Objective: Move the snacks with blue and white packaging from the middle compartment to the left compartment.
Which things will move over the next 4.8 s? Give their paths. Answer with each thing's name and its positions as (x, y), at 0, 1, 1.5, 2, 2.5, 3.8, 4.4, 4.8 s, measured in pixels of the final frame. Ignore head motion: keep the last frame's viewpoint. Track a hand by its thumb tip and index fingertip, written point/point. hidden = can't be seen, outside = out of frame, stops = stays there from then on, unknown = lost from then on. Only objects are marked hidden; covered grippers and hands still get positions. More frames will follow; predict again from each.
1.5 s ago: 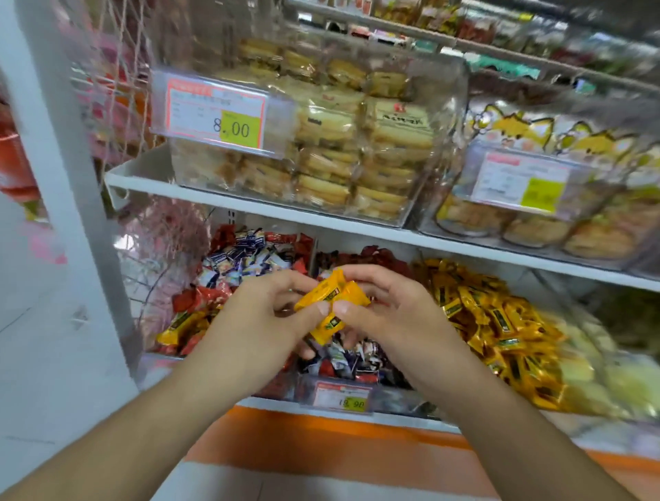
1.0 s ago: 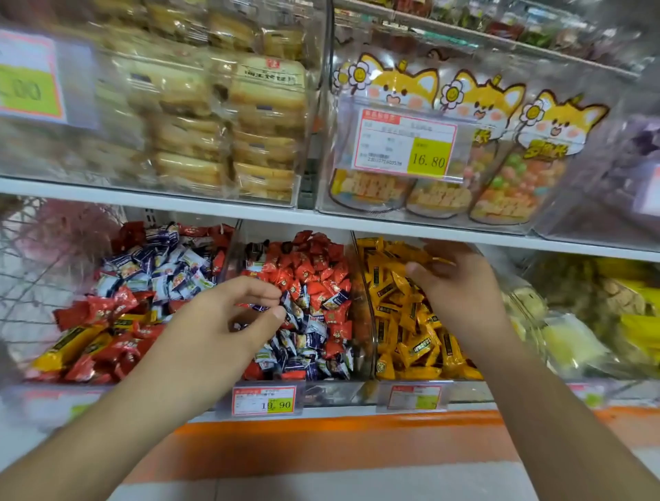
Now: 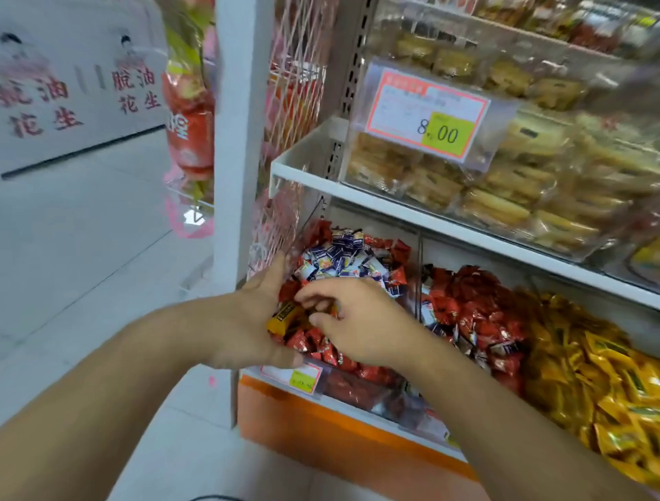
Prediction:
yellow wrapped candy: (285, 318) (296, 323) (288, 270) (279, 284) (405, 306) hidden hidden hidden
yellow wrapped candy: hidden hidden (282, 326) (284, 326) (391, 317) hidden hidden hidden
left hand: (305, 359)/(280, 246) (305, 351)/(285, 245) (290, 273)/(296, 259) (267, 292)/(276, 282) (380, 319)/(387, 291) (334, 299)/(350, 286) (349, 327)/(356, 319) (340, 292)/(351, 271)
right hand: (315, 315)/(297, 295) (305, 332)/(303, 320) (310, 302)/(306, 276) (304, 329)/(292, 318) (404, 321)/(393, 300) (429, 329)/(418, 281) (398, 334)/(386, 303) (400, 334)/(389, 305)

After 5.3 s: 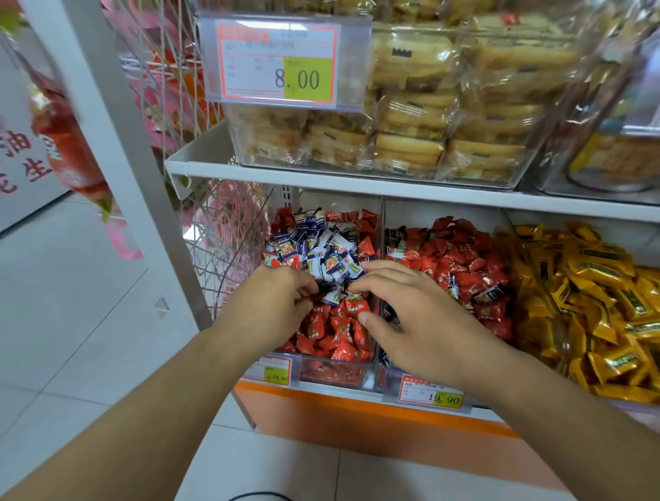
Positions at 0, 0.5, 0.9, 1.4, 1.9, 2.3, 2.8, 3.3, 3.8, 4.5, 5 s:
yellow wrapped candy: (308, 306) (307, 305) (312, 274) (454, 277) hidden hidden hidden hidden hidden hidden hidden
yellow wrapped candy: hidden hidden hidden hidden hidden (294, 302) (297, 315) (310, 305) (397, 321) hidden hidden
left hand: (308, 302)/(319, 288) (305, 313)/(315, 294) (303, 283)/(314, 262) (373, 294)/(375, 262) (324, 283)/(335, 263) (295, 305)/(311, 286) (293, 321)/(302, 307) (294, 305)/(304, 299) (406, 298)/(399, 275) (307, 286)/(317, 273) (293, 302)/(309, 288)
right hand: (362, 309)/(347, 283) (363, 310)/(347, 286) (361, 307)/(345, 275) (451, 289)/(455, 271) (513, 260)/(514, 236) (390, 299)/(377, 276) (371, 309)/(361, 297) (373, 307)/(363, 292) (413, 328)/(410, 301) (485, 276)/(489, 243) (412, 299)/(402, 270)

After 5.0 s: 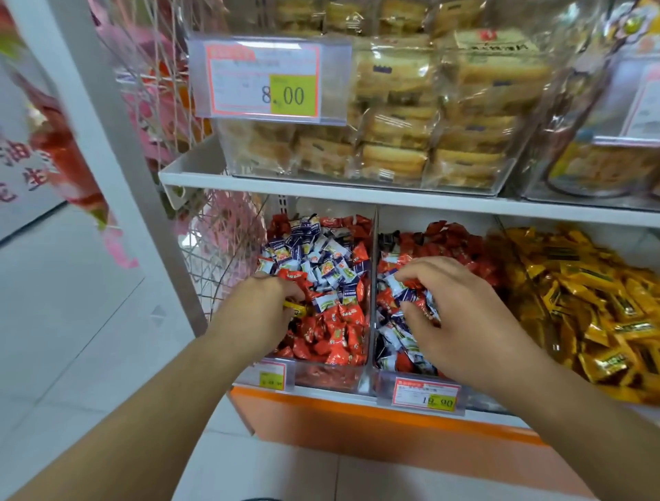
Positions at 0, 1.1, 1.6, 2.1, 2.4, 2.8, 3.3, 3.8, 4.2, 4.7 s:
yellow wrapped candy: (295, 308) (404, 329) hidden hidden hidden hidden hidden hidden hidden hidden
yellow wrapped candy: hidden hidden hidden hidden hidden hidden hidden hidden (310, 290) (406, 282)
left hand: (288, 307)/(305, 293) (420, 324)/(404, 285) (355, 277)/(360, 277) (325, 316)/(336, 293) (312, 312)/(318, 309) (291, 300)/(314, 297) (293, 309)/(303, 317) (304, 309)/(314, 303) (294, 275)/(301, 272) (372, 280)/(374, 272)
right hand: (404, 303)/(395, 275) (421, 331)/(412, 293) (574, 251)/(615, 257) (382, 317)/(365, 273) (367, 319)/(351, 279) (369, 319)/(354, 280) (370, 321)/(356, 281) (368, 321)/(353, 282) (369, 321)/(353, 282) (414, 299)/(411, 275)

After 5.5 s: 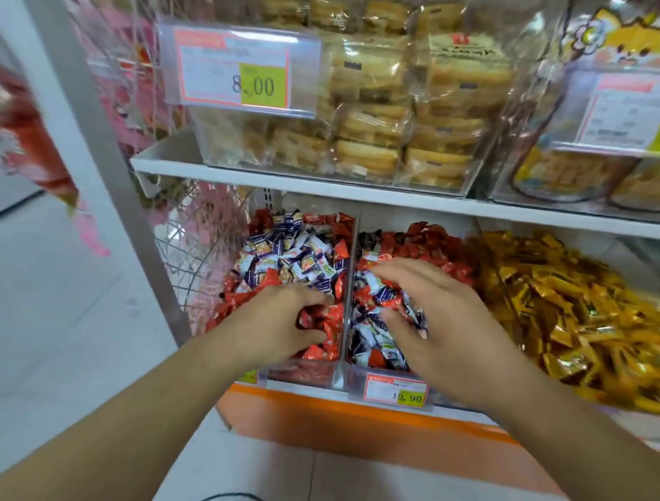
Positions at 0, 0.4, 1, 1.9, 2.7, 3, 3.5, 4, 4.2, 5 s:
left hand: (327, 334)/(335, 300) (288, 302)/(294, 284) (278, 280)/(292, 258) (225, 341)/(187, 249) (222, 333)/(186, 247) (217, 335)/(188, 250) (222, 339)/(190, 248) (233, 331)/(199, 243) (241, 336)/(211, 245) (356, 319)/(356, 253)
right hand: (383, 310)/(371, 267) (355, 305)/(341, 269) (345, 302)/(337, 263) (238, 340)/(222, 308) (216, 339)/(208, 317) (265, 314)/(263, 311) (285, 275)/(282, 275) (319, 297)/(317, 260) (337, 314)/(319, 292) (377, 343)/(369, 306)

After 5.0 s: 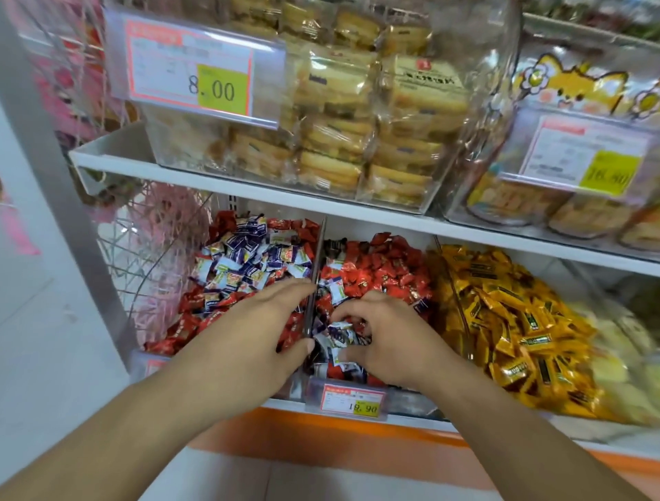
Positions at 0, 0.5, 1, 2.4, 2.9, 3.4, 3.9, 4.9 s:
bunch of red wrapped candies: hidden hidden (384, 279) (375, 291) (385, 288) (323, 256) hidden hidden
left hand: (315, 330)/(318, 263) (316, 328)/(319, 264) (319, 320)/(323, 267) (319, 318)/(317, 255) (320, 318)/(319, 256) (244, 273)/(253, 254) (252, 282)/(269, 260) (322, 317)/(324, 260)
right hand: (337, 352)/(330, 316) (365, 284)/(371, 243) (377, 285)/(367, 271) (357, 309)/(368, 261) (373, 297)/(367, 280) (324, 258)/(322, 237) (357, 249)/(336, 243) (356, 294)/(353, 288)

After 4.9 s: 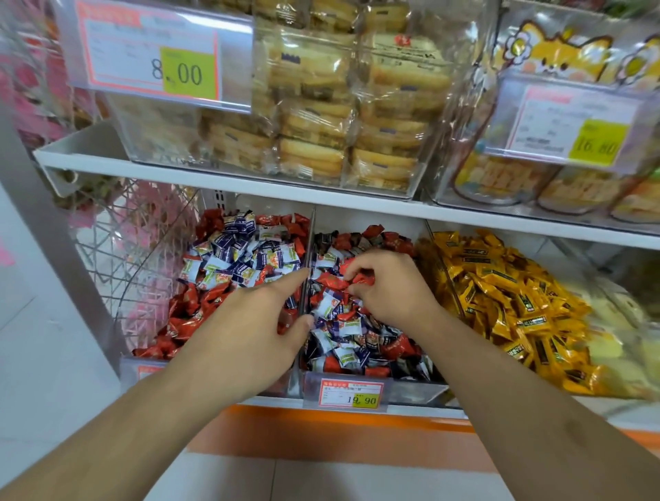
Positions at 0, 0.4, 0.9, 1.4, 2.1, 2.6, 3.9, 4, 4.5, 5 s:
blue and white wrapped snack: hidden (365, 272) (326, 256) (275, 264) hidden hidden hidden hidden hidden hidden
red wrapped candy: hidden hidden (351, 260) (297, 265) (328, 256) hidden hidden hidden hidden hidden
bunch of red wrapped candies: hidden hidden hidden hidden hidden (368, 272) (298, 254) (276, 254) hidden hidden
left hand: (315, 311)/(314, 253) (316, 308)/(310, 252) (255, 283)/(269, 262) (265, 267)/(274, 269) (264, 262)/(279, 243) (283, 272)/(295, 247) (302, 285)/(283, 230) (275, 280)/(263, 234) (238, 283)/(253, 258) (306, 306)/(306, 254)
right hand: (350, 286)/(346, 280) (372, 262)/(367, 264) (350, 247)/(346, 241) (297, 261)/(289, 254) (330, 263)/(339, 251) (355, 274)/(346, 234) (295, 262)/(300, 248) (275, 260)/(275, 250) (321, 267)/(294, 240) (313, 289)/(316, 266)

